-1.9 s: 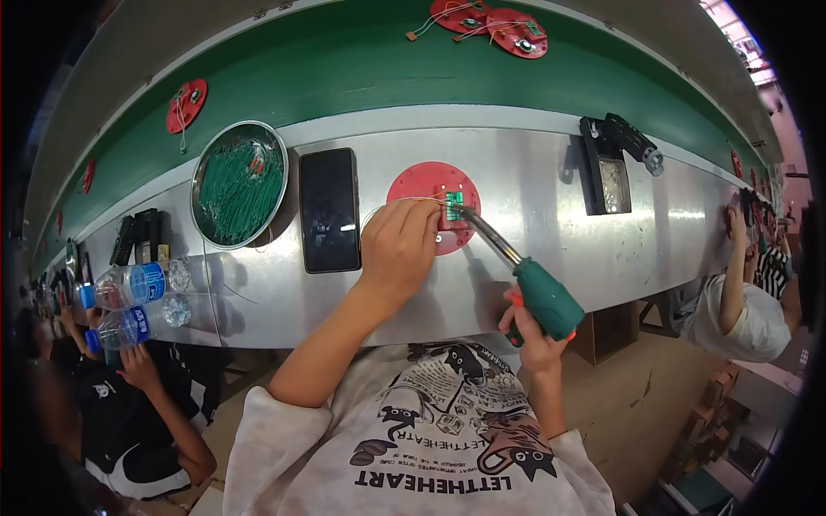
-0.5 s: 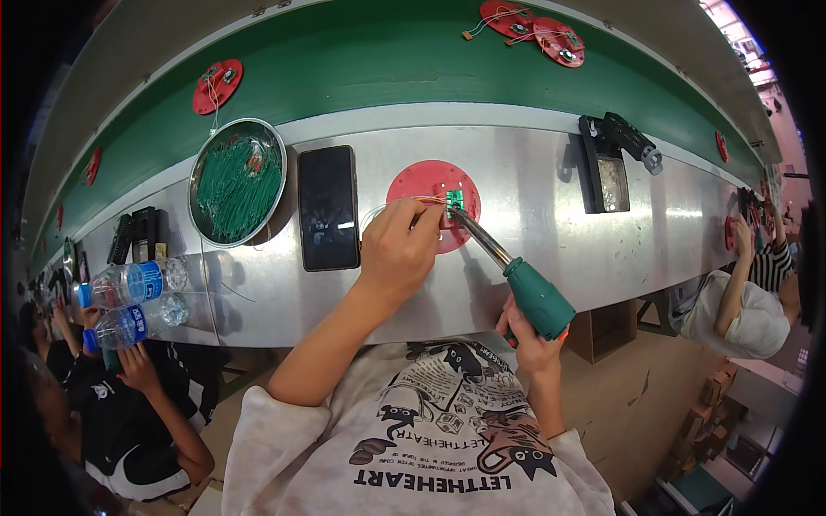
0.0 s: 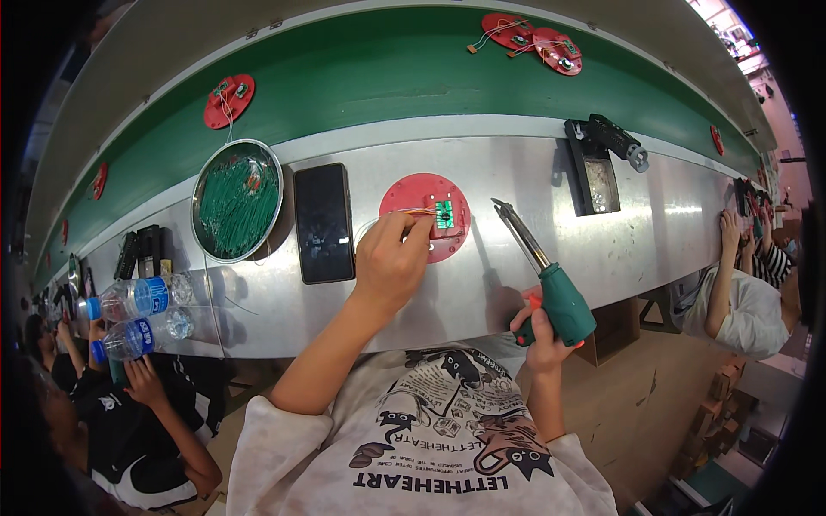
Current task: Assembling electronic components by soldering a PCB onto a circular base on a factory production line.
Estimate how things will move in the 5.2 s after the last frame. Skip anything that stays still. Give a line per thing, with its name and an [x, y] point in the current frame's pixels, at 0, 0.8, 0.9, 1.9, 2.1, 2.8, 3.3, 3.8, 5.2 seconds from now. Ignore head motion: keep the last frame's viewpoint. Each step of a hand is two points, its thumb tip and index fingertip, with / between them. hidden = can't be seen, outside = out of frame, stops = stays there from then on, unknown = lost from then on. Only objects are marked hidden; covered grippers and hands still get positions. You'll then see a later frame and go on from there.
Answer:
green soldering gun: [560, 294] [622, 303] [623, 302] [605, 284] [605, 272] [606, 271] [604, 271] [603, 272] [527, 324]
red circular base with PCB: [425, 217] [470, 43] [451, 29] stops
red circular base with PCB: [508, 31] [508, 31] [508, 31] [432, 240] [427, 253] stops
left hand: [421, 234]/[430, 220] [428, 96]/[428, 49] [452, 85]/[450, 39] [427, 209]/[431, 203] [360, 207]/[364, 181] [251, 184]/[247, 177] [226, 189]/[226, 181] [260, 194]/[263, 192] [423, 264]/[421, 261]
right hand: [533, 310]/[538, 286] [605, 310]/[601, 281] [605, 312]/[601, 284] [589, 297]/[584, 274] [592, 285]/[585, 266] [593, 283]/[585, 266] [592, 282]/[582, 266] [592, 283]/[583, 265] [504, 345]/[510, 331]

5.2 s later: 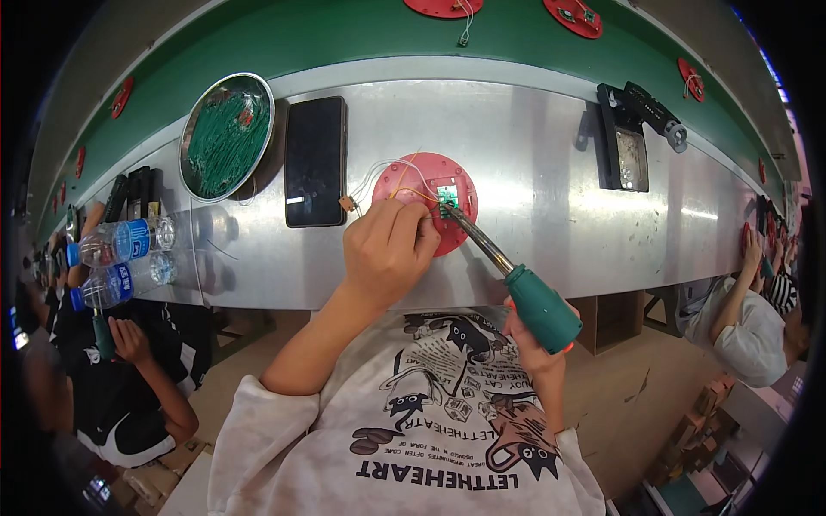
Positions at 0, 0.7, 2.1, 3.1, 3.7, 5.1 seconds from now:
green soldering gun: [534, 301] [557, 287] [549, 299] [606, 285] [675, 328] [644, 290]
red circular base with PCB: [425, 204] [424, 205] [424, 206] [435, 203] [459, 209] outside
red circular base with PCB: [443, 5] [443, 5] [443, 5] [443, 5] [443, 5] [516, 39]
left hand: [424, 217]/[422, 213] [423, 216]/[421, 213] [423, 228]/[428, 210] [430, 223]/[431, 209] [433, 225]/[430, 192] [509, 38]/[504, 19]
right hand: [506, 320]/[514, 306] [533, 312]/[531, 276] [519, 320]/[522, 302] [581, 301]/[583, 271] [649, 307]/[657, 299] [631, 284]/[632, 270]

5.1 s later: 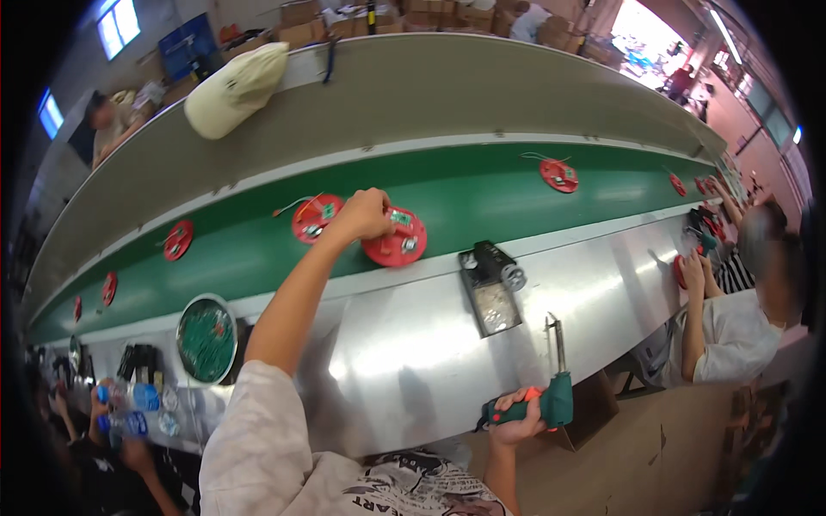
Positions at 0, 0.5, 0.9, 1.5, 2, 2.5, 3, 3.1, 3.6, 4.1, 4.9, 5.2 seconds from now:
green soldering gun: [555, 397] [565, 383] [566, 379] [563, 378] [564, 379] [474, 437] [441, 446] [445, 440] [468, 422] [448, 432] [443, 435] [447, 429]
red circular base with PCB: [394, 237] [329, 386] [330, 384] [330, 384] [330, 384] [328, 381] [340, 382] [345, 378] [351, 350] [344, 376] stops
left hand: [391, 236]/[389, 216] [299, 363]/[306, 344] [228, 332]/[228, 330] [209, 319]/[208, 310] [205, 315]/[209, 306] [310, 389]/[309, 382] [335, 392]/[333, 386] [342, 388]/[339, 385] [343, 361]/[338, 363] [344, 382]/[341, 377] stops
right hand: [538, 398]/[539, 386] [551, 380]/[543, 378] [551, 377]/[542, 375] [549, 376]/[543, 374] [550, 379]/[546, 373] [448, 453]/[452, 427] [413, 460]/[418, 435] [418, 455]/[424, 429] [443, 437]/[447, 411] [428, 448]/[429, 421] [417, 451]/[424, 438] [422, 447]/[428, 434]

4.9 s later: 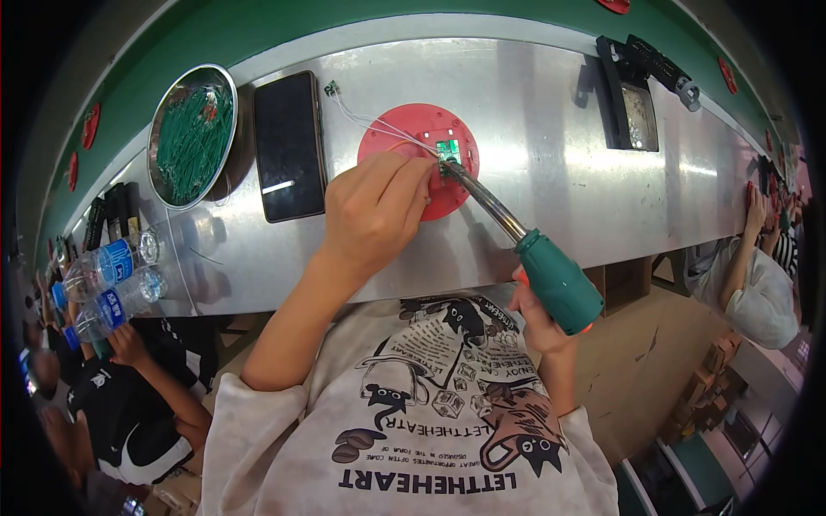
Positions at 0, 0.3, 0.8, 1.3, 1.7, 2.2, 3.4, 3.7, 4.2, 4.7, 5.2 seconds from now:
green soldering gun: [552, 271] [560, 262] [581, 267] [579, 274] [565, 281] [553, 284] [581, 236] [609, 212] [603, 201] [635, 249] [630, 258]
red circular base with PCB: [418, 161] [416, 161] [417, 161] [414, 171] [414, 171] [415, 171] [417, 171] [455, 178] [422, 33] outside outside
left hand: [422, 176]/[426, 164] [419, 175]/[424, 163] [422, 176]/[422, 171] [413, 190]/[419, 174] [393, 199]/[403, 174] [418, 195]/[425, 176] [400, 189]/[403, 175] [415, 180]/[415, 171] [420, 174]/[421, 140] outside outside
right hand: [514, 291]/[523, 270] [522, 286]/[529, 266] [550, 288]/[549, 246] [543, 289]/[549, 259] [529, 294]/[533, 272] [514, 300]/[522, 279] [557, 249]/[559, 228] [588, 217]/[583, 204] [587, 201]/[575, 194] [620, 249]/[613, 228] [615, 258]/[609, 237]

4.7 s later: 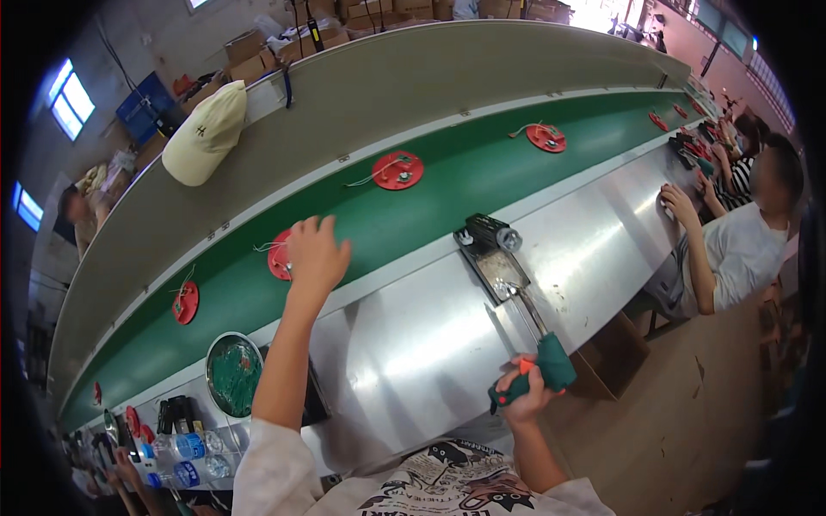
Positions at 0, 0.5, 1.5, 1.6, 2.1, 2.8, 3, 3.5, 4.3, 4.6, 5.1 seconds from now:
green soldering gun: [551, 360] [551, 368] [558, 345] [561, 345] [557, 344] [526, 365] [476, 397] [470, 402] [480, 394] stops
red circular base with PCB: [398, 170] [411, 167] [361, 378] stops
left hand: [345, 243]/[331, 221] [412, 159]/[399, 163] [320, 365]/[316, 357] [260, 370]/[259, 366] [252, 359]/[251, 363] [280, 378]/[278, 373] [358, 388]/[355, 384] [369, 385]/[365, 387] [369, 385]/[365, 384] [369, 386]/[365, 385] [359, 386]/[353, 377]
right hand: [536, 369]/[527, 357] [535, 377]/[529, 364] [547, 351]/[533, 343] [551, 351]/[536, 345] [546, 351]/[534, 345] [511, 382]/[502, 365] [466, 414]/[460, 401] [454, 425]/[458, 411] [466, 417]/[462, 389] stops

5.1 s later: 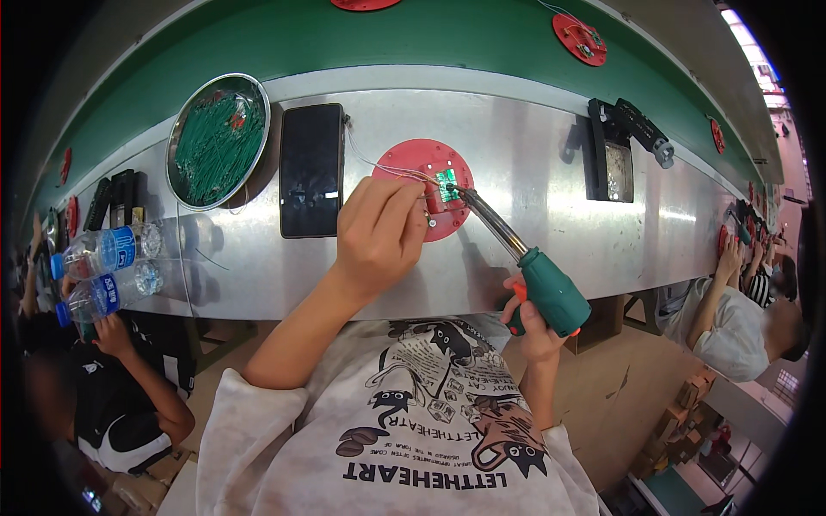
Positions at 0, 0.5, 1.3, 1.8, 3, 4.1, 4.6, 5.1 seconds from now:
green soldering gun: [547, 284] [542, 285] [543, 279] [527, 269] [599, 312] [653, 365] [646, 329] [616, 275]
red circular base with PCB: [422, 190] [422, 189] [416, 190] [424, 184] [433, 31] outside stops
red circular base with PCB: [364, 4] [364, 4] [364, 4] [364, 4] [364, 4] [423, 126] [411, 185] [421, 190]
left hand: [416, 202]/[419, 185] [421, 209]/[427, 195] [417, 213]/[420, 203] [400, 190]/[408, 183] [436, 74]/[433, 26] [481, 144]/[495, 115] [421, 172]/[437, 151] [448, 205]/[448, 163]
right hand: [522, 305]/[528, 264] [515, 308]/[517, 272] [518, 301]/[518, 268] [506, 283]/[522, 260] [585, 306]/[578, 293] [637, 343]/[629, 324] [624, 320]/[626, 305] [594, 277]/[594, 258]

